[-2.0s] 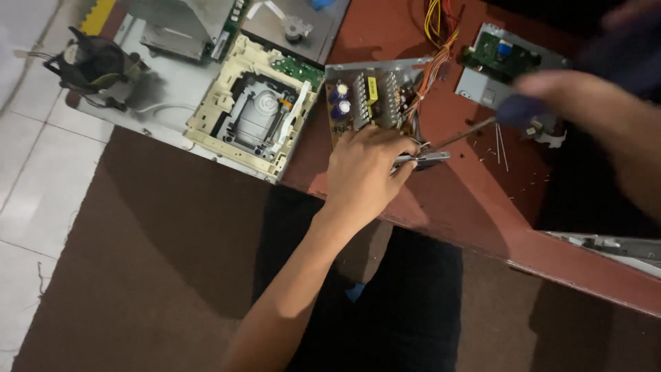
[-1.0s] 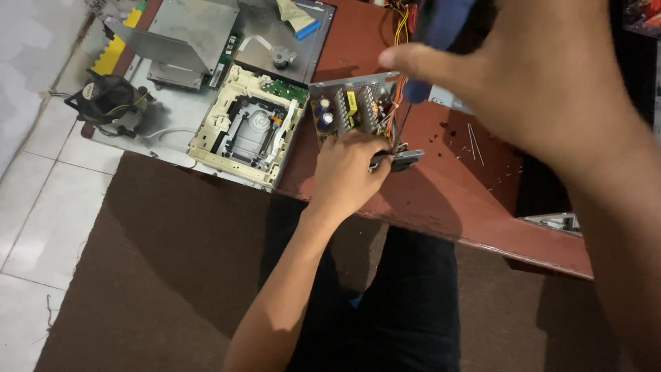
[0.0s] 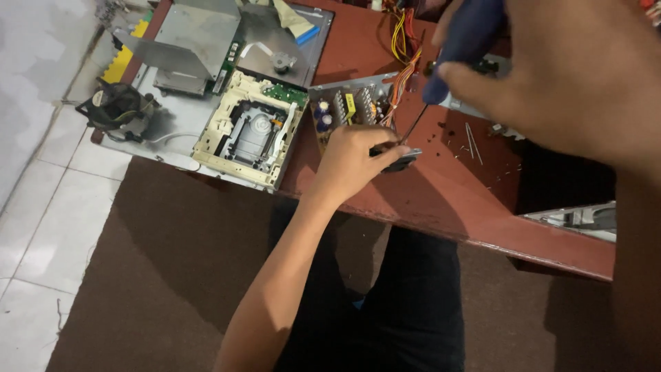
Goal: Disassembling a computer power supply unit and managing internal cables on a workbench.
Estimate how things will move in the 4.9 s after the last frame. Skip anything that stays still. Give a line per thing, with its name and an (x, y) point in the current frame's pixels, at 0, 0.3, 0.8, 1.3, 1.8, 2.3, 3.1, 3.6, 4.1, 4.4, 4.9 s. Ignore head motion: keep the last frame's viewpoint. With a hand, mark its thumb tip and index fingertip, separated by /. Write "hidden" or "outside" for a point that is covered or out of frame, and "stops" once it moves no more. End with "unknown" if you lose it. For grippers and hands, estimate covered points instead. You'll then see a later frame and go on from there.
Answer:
blue-handled screwdriver: (440, 81) (431, 83) (437, 87) (438, 82) (441, 78) (434, 86) (429, 78) (431, 71) (434, 92) (482, 5) (442, 79)
left hand: (405, 150)/(398, 142) (398, 149)/(403, 142) (401, 153)/(401, 140) (392, 152)/(400, 143) (397, 151)/(403, 140) (397, 152)/(402, 142) (393, 152)/(393, 152) (402, 156)/(397, 151) (392, 167)/(394, 149) (394, 165)/(397, 144) (399, 163)/(394, 152)
right hand: (452, 63)/(458, 13) (424, 43)/outside (415, 31)/outside (463, 61)/(468, 18) (473, 53)/(453, 18) (433, 47)/(453, 9) (461, 61)/outside (414, 74)/(425, 29) outside outside outside/(431, 39)

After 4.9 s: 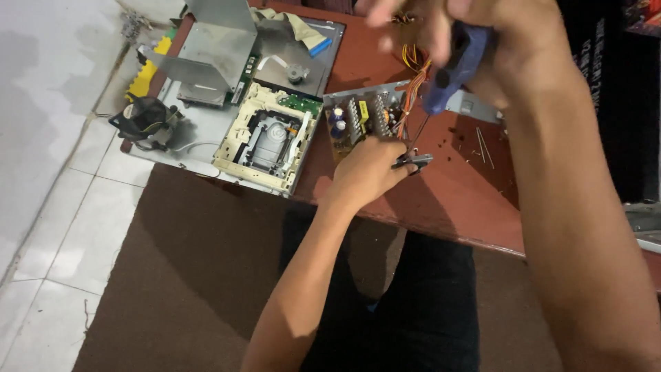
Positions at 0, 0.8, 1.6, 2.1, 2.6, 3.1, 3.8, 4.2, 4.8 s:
blue-handled screwdriver: (442, 91) (442, 85) (585, 360) (535, 331) (523, 362) (515, 353) (520, 350) (531, 350) (532, 360)
open power supply unit: (370, 128) (369, 129) (358, 148) (376, 171) (376, 171) (376, 171) (376, 171) (363, 208) (373, 220)
bundle of orange, red and yellow cables: (415, 60) (415, 60) (415, 60) (415, 60) (410, 79) (356, 84) (385, 112) stops
left hand: (407, 170)/(402, 160) (412, 172)/(406, 153) (399, 184)/(401, 167) (453, 94)/(432, 93) (410, 65)/(413, 26) (358, 75)/(353, 67) (409, 139)/(393, 106) (391, 169)/(387, 143) (414, 166)/(420, 139)
right hand: (462, 12)/(430, 54) (613, 159)/(572, 179) outside (619, 326)/(614, 347) (598, 361)/outside (584, 345)/(575, 364) (594, 344)/(580, 357) (620, 346)/(612, 371) (621, 365)/outside

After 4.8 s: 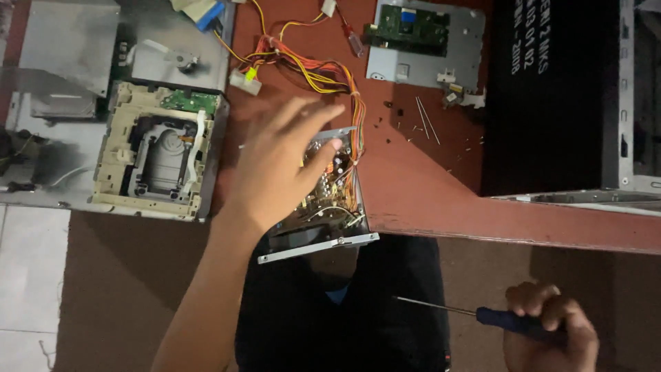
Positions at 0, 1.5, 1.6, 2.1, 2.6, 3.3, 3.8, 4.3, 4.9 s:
blue-handled screwdriver: (487, 316) (418, 199) (416, 199) (417, 198) (411, 204) (505, 57) (544, 123) (403, 144) (373, 153)
open power supply unit: (316, 196) (330, 196) (331, 196) (337, 187) (338, 195) (336, 188) (323, 190) stops
left hand: (336, 145)/(338, 107) (260, 207)/(267, 189) (260, 204)/(266, 188) (276, 194)/(269, 171) (287, 179)/(294, 170) (278, 167)/(295, 166) (277, 163)/(281, 174) (282, 175)/(277, 179) (279, 175)/(288, 180)
right hand: (571, 314)/(553, 331) (358, 158)/(364, 143) (359, 154)/(363, 141) (344, 155)/(360, 138) (352, 146)/(361, 143) outside (576, 192)/(587, 191) (410, 163)/(419, 181) (371, 178)/(375, 165)

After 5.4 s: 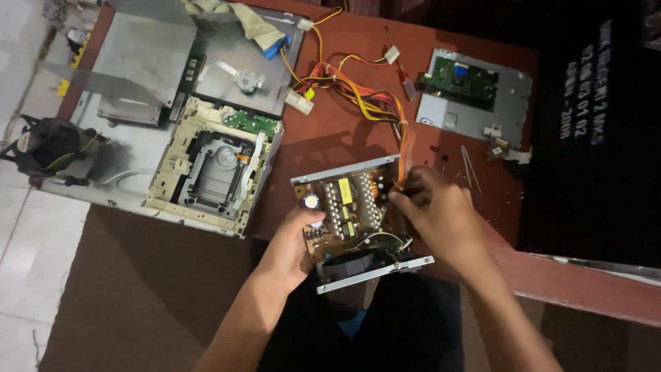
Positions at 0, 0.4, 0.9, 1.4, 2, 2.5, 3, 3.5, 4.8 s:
open power supply unit: (355, 221) (356, 220) (359, 223) (363, 230) (368, 234) (367, 242) (375, 241) (370, 232) (384, 258)
left hand: (326, 207)/(328, 202) (337, 200)/(330, 185) (323, 222)/(316, 190) (306, 243)/(304, 205) (319, 239)/(306, 207) (331, 240)/(305, 201) (397, 191)/(400, 173) (401, 185)/(402, 169) (461, 296)/(471, 274)
right hand: (393, 201)/(401, 189) (397, 185)/(411, 190) (404, 188)/(413, 189) (413, 202)/(420, 190) (409, 202)/(417, 195) (409, 200)/(413, 182) (417, 194)/(418, 178) (433, 208)/(431, 194) (460, 284)/(482, 275)

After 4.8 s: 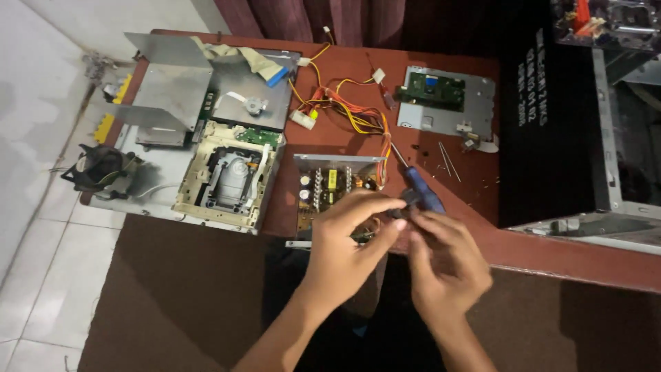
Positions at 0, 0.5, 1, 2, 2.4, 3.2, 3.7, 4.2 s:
black plastic cable grommet: (401, 212) (401, 221) (381, 190) (378, 145) (378, 149) (383, 153) stops
left hand: (399, 229)/(401, 208) (397, 243)/(398, 198) (378, 197)/(389, 172) (372, 161)/(363, 159) (369, 162)/(376, 148) stops
right hand: (410, 234)/(423, 221) (408, 231)/(408, 209) (393, 204)/(397, 185) (386, 158)/(388, 145) (395, 163)/(388, 153) (386, 160)/(394, 142) (386, 166)/(384, 147) (389, 166)/(384, 154)

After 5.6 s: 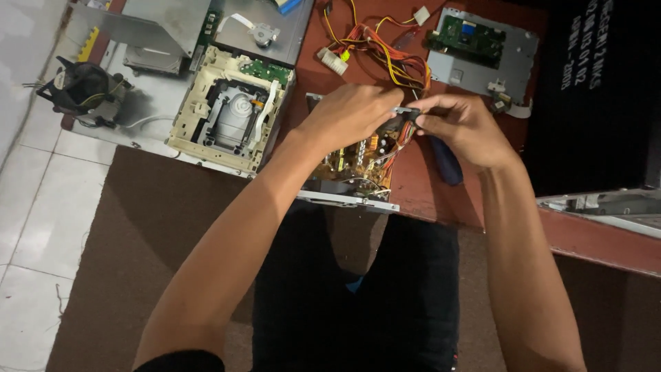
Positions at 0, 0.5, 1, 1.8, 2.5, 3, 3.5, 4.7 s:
left hand: (386, 108)/(405, 95) (387, 107)/(400, 101) (379, 108)/(388, 103) (408, 91)/(386, 112) (358, 95)/(348, 97) (355, 116)/(344, 110) (355, 111)/(347, 117) (392, 102)/(385, 95)
right hand: (416, 121)/(411, 109) (411, 120)/(408, 101) (415, 117)/(415, 102) (416, 119)/(414, 106) (416, 121)/(410, 105) (411, 109)/(407, 98) (417, 115)/(407, 105) (419, 109)/(425, 86)

